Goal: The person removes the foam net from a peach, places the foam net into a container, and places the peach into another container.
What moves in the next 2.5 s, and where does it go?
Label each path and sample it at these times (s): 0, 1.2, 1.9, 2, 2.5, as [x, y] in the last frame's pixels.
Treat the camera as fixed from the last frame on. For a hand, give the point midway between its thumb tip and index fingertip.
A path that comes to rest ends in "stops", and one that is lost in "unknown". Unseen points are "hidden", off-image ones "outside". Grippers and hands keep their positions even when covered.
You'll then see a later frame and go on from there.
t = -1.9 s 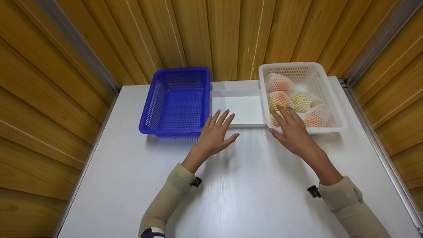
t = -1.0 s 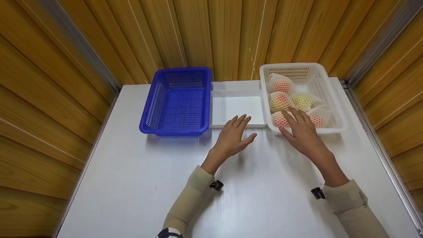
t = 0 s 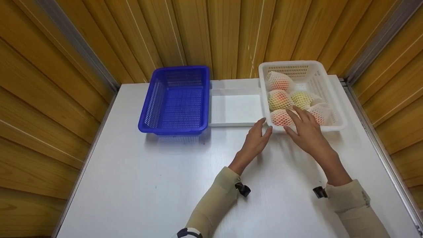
right hand: [290, 121] [291, 117] [288, 109] [288, 106] [287, 97]

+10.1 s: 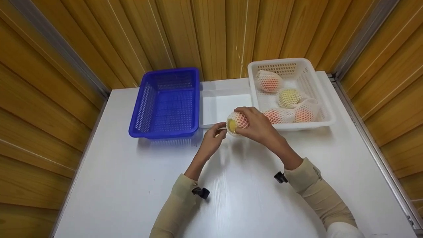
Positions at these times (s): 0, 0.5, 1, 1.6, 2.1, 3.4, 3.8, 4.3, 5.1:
yellow-red peach: [238, 123] [233, 130] [233, 138] [232, 137] [232, 138] [230, 140] [228, 140] [228, 140] [230, 133]
white foam net: [240, 122] [235, 129] [233, 137] [232, 136] [232, 138] [230, 140] [228, 140] [228, 140] [229, 133]
left hand: [230, 128] [222, 136] [218, 142] [217, 143] [214, 143] [218, 142] [217, 142] [217, 143] [213, 138]
right hand: [239, 122] [234, 130] [231, 137] [232, 135] [235, 139] [231, 142] [228, 143] [227, 143] [229, 136]

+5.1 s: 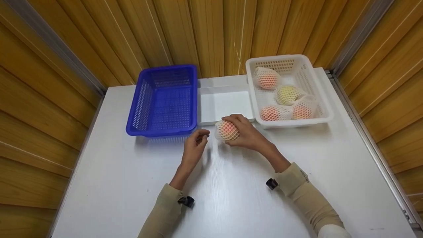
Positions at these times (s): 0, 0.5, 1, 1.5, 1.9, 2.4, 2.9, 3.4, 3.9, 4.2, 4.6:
yellow-red peach: [228, 130] [226, 132] [226, 133] [226, 133] [225, 134] [222, 133] [220, 132] [218, 128] [218, 128] [218, 127] [215, 122]
left hand: [211, 136] [216, 136] [222, 138] [222, 139] [221, 139] [220, 138] [221, 136] [220, 132] [220, 131] [221, 130] [219, 126]

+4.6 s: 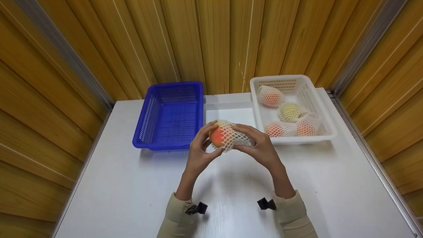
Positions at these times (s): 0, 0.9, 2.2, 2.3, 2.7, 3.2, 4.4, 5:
yellow-red peach: [221, 136] [213, 136] [201, 137] [200, 137] [201, 138] [200, 139] [188, 135] [183, 135]
white foam net: [233, 136] [239, 137] [245, 138] stops
left hand: [225, 139] [216, 140] [205, 141] [204, 140] [204, 142] [205, 143] [193, 138] [188, 137]
right hand: [237, 140] [244, 138] [251, 139] [251, 139] [252, 138] [251, 137] stops

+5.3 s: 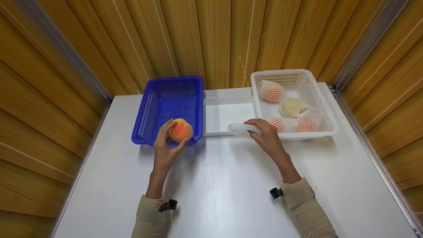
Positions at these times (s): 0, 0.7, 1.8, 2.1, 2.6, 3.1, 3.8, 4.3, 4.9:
yellow-red peach: [180, 131] [179, 129] [176, 128] [176, 127] [176, 126] [174, 124] [175, 120] [174, 118] [174, 114]
white foam net: [244, 130] [242, 128] [237, 124] [237, 123] [234, 119] [231, 117] [231, 115] [229, 113] [229, 108]
left hand: [185, 133] [185, 132] [181, 130] [181, 129] [181, 127] [180, 124] [180, 121] [180, 119] [180, 116]
right hand: [250, 130] [248, 127] [244, 124] [243, 122] [240, 118] [238, 116] [237, 113] [236, 113] [235, 109]

